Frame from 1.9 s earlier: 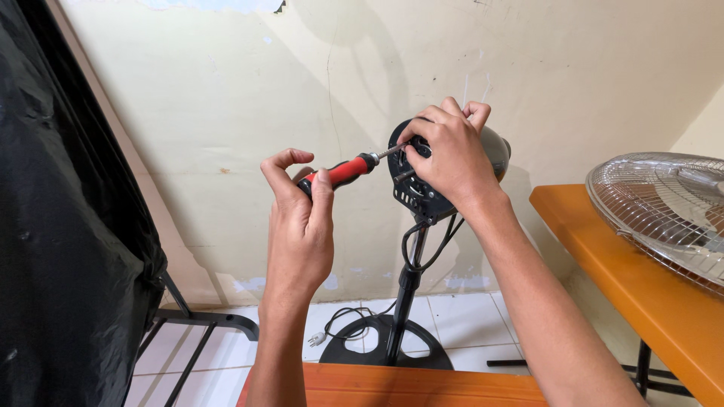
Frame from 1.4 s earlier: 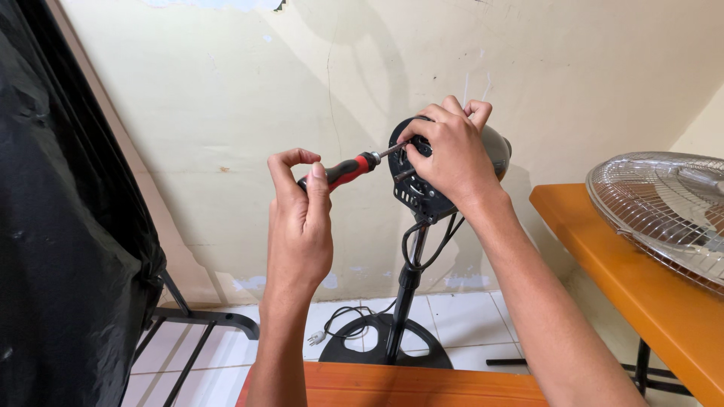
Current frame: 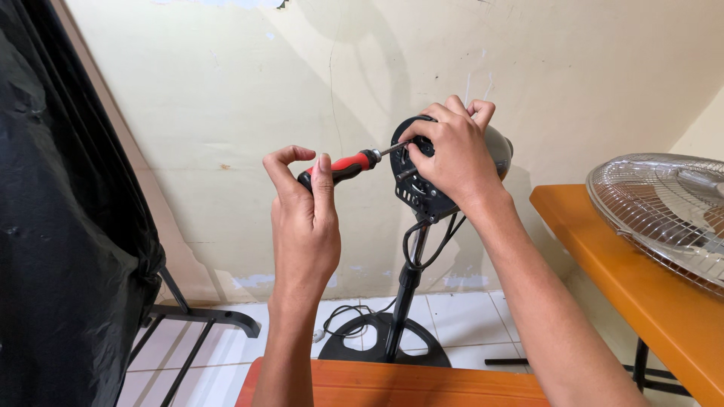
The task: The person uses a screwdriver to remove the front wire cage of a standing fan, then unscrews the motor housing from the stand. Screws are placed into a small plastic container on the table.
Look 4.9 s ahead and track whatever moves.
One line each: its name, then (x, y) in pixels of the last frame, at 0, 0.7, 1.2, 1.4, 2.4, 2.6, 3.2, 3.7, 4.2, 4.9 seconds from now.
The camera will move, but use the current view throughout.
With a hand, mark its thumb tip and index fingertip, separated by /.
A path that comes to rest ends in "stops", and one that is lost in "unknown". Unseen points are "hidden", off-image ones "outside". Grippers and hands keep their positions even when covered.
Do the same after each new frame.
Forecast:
left hand: (321, 162)/(309, 163) (324, 165)/(303, 161) (326, 164)/(307, 162) (330, 170)/(303, 150) (329, 162)/(322, 165) (326, 164)/(317, 152) (324, 163)/(310, 158) (338, 167)/(314, 158) (328, 163)/(317, 175) (337, 169)/(310, 156)

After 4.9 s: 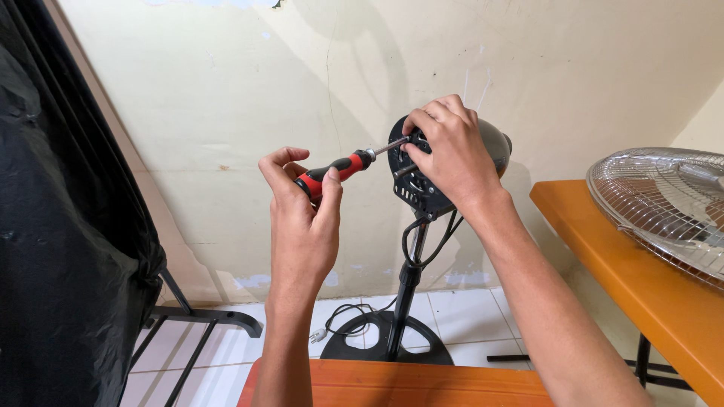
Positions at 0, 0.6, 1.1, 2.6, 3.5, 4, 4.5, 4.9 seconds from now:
red and black screwdriver: (352, 163) (340, 169) (336, 172) (421, 263) (408, 369) (385, 276) (388, 211) (389, 222)
small silver screw: (406, 139) (395, 154) (403, 142) (454, 243) hidden hidden hidden hidden
left hand: (330, 167)/(303, 154) (308, 159)/(293, 159) (287, 168)/(296, 171) (432, 273)/(424, 276) (417, 390)/(403, 372) (389, 293)/(385, 293) (388, 228)/(395, 219) (380, 239)/(389, 226)
right hand: (407, 150)/(408, 134) (404, 139)/(404, 131) (414, 117)/(413, 110) (459, 252)/(454, 242) outside/(432, 396) (447, 248)/(468, 202) (428, 203)/(507, 152) (441, 206)/(507, 162)

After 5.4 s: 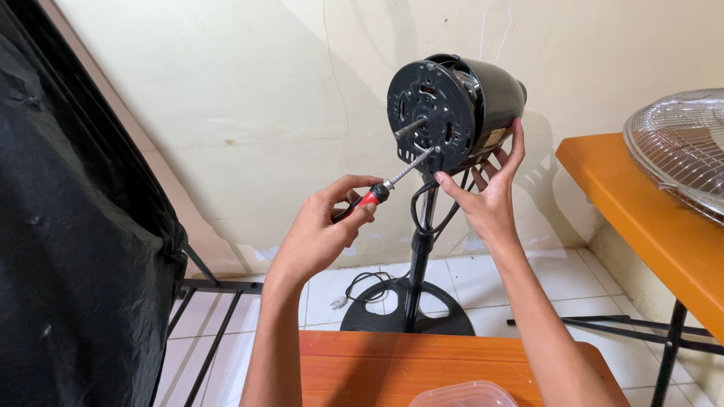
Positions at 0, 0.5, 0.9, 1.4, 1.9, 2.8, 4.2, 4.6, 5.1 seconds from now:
red and black screwdriver: (380, 192) (381, 189) (385, 188) (384, 190) (384, 190) (381, 191) (368, 172) (372, 183) (376, 185)
left hand: (373, 207)/(382, 185) (374, 204)/(383, 179) (379, 200)/(385, 177) (375, 199)/(384, 178) (377, 202)/(383, 180) (374, 201)/(379, 180) (347, 167)/(330, 188) (361, 194)/(338, 205) (367, 190)/(344, 215)

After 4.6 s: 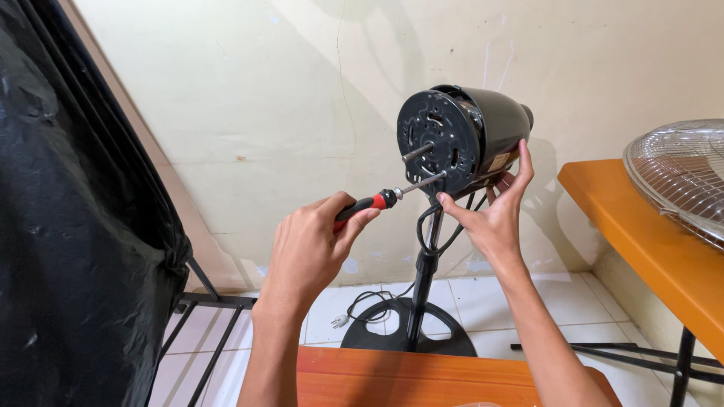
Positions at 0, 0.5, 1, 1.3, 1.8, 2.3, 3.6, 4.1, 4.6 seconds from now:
red and black screwdriver: (382, 200) (387, 202) (383, 207) (384, 196) (395, 194) stops
left hand: (372, 211)/(349, 220) (378, 207)/(355, 230) (358, 195)/(361, 236) (365, 207)/(335, 200) (366, 203)/(350, 196) (358, 187)/(346, 172) (368, 190)/(342, 174) (354, 184)/(338, 188) (363, 187)/(342, 180)
right hand: (441, 198)/(521, 142) (441, 199)/(521, 138) (439, 199)/(521, 137) (440, 197)/(526, 140) (444, 194)/(528, 138) (445, 194)/(524, 138) (445, 188)/(524, 138) (453, 184)/(497, 135) (453, 185)/(487, 138)

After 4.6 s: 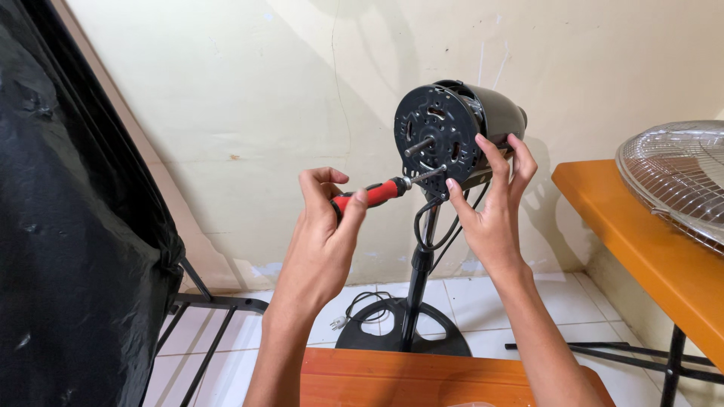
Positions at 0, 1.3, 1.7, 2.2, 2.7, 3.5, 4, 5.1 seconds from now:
left hand: (359, 186)/(338, 179) (352, 180)/(347, 185) (365, 188)/(342, 180) (367, 196)/(341, 177) (382, 192)/(352, 183) (373, 203)/(350, 212) (374, 203)/(347, 188) (372, 202)/(371, 200)
right hand: (449, 184)/(483, 138) (443, 183)/(501, 128) (446, 184)/(500, 126) (457, 176)/(498, 122) (462, 174)/(502, 121) (460, 175)/(500, 122) (461, 176)/(500, 123) (446, 188)/(494, 125)

